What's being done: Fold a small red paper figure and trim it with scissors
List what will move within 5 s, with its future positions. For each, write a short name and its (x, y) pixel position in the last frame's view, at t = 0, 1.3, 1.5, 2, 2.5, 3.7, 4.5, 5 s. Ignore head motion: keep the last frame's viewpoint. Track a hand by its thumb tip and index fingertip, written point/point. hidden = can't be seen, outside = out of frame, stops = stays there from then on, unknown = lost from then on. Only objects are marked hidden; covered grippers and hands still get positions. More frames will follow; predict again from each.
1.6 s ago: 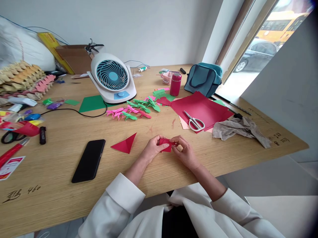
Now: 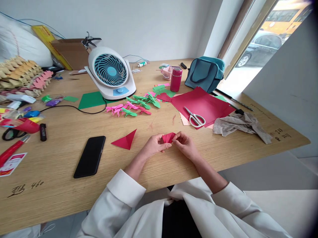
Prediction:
left hand: (173, 145)/(171, 140) (173, 144)/(172, 139) (172, 143)/(169, 139) (173, 143)/(170, 140) (172, 144)/(170, 143) (173, 145)/(169, 147) (172, 142)/(171, 142) (171, 141)/(168, 143)

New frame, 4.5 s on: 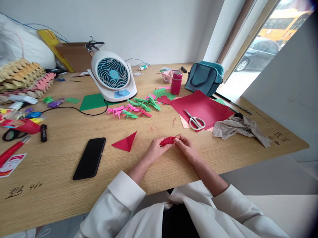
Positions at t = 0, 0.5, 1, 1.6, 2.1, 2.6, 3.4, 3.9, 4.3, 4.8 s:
left hand: (172, 144)/(172, 145) (171, 143)/(168, 145) (171, 142)/(169, 145) (169, 141)/(166, 143) (168, 139)/(164, 143) (167, 138)/(164, 142) (167, 138)/(163, 141) (168, 138)/(164, 142) (169, 142)/(166, 141) (169, 142)/(167, 140)
right hand: (174, 139)/(175, 143) (172, 142)/(174, 145) (171, 143)/(171, 147) (170, 145)/(172, 149) (169, 146)/(171, 148) (169, 146)/(171, 149) (174, 139)/(174, 140) (171, 144)/(170, 144) stops

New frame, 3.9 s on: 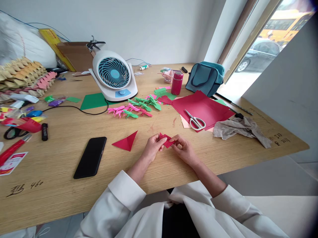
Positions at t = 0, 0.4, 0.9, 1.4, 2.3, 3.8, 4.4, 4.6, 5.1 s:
small folded red paper figure: (167, 140) (167, 140) (167, 140) (168, 138) (169, 137) (167, 138) (173, 139) stops
left hand: (169, 138)/(164, 141) (170, 142)/(167, 141) (170, 142)/(168, 140) (170, 142)/(169, 142) (171, 141)/(171, 141) (171, 141)/(169, 140) (170, 142)/(169, 139) (171, 144)/(171, 144) (171, 143)/(169, 144)
right hand: (172, 144)/(170, 143) (173, 144)/(171, 144) (172, 145)/(170, 146) (172, 143)/(174, 144) (172, 142)/(173, 143) (174, 139)/(174, 138) (172, 143)/(173, 145) (172, 144)/(172, 144) (174, 141)/(174, 139)

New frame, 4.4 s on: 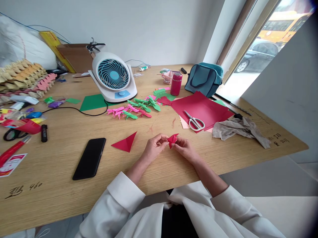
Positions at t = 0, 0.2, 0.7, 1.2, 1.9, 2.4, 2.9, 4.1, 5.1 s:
left hand: (169, 143)/(169, 140) (170, 145)/(170, 145) (170, 144)/(168, 145) (170, 144)/(170, 142) (166, 141)/(166, 143) (166, 141)/(166, 143) (168, 141)/(166, 144) (172, 145)/(168, 148) (172, 146)/(169, 151)
right hand: (171, 144)/(172, 146) (171, 145)/(171, 145) (173, 142)/(173, 140) (175, 142)/(174, 142) (175, 144)/(173, 145) (175, 144)/(172, 146) (176, 144)/(172, 146) (173, 142)/(176, 138) (174, 141)/(175, 145)

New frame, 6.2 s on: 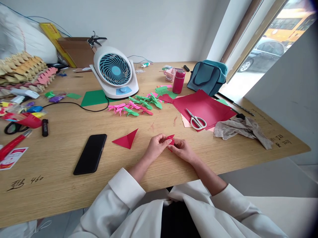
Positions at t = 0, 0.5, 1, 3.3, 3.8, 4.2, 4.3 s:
left hand: (172, 139)/(166, 144) (171, 138)/(167, 142) (168, 136)/(165, 140) (167, 140)/(164, 141) stops

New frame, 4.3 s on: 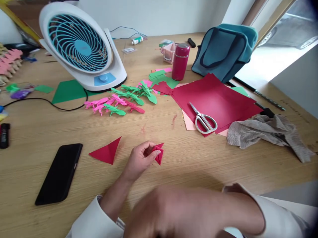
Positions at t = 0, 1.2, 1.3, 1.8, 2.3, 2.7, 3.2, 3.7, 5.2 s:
left hand: (161, 151)/(158, 153) (163, 155)/(166, 150) (160, 154)/(165, 151) (154, 149)/(157, 148) (156, 152)/(159, 152) (154, 153)/(158, 151) (157, 159)/(162, 156) (157, 162)/(163, 157) (160, 153)/(162, 155)
right hand: outside (162, 143)/(164, 145) (162, 143)/(163, 147) (161, 150)/(162, 149) (165, 153)/(164, 156) (164, 153)/(162, 155) (165, 154)/(163, 157) (166, 163)/(162, 159) (166, 156)/(164, 156)

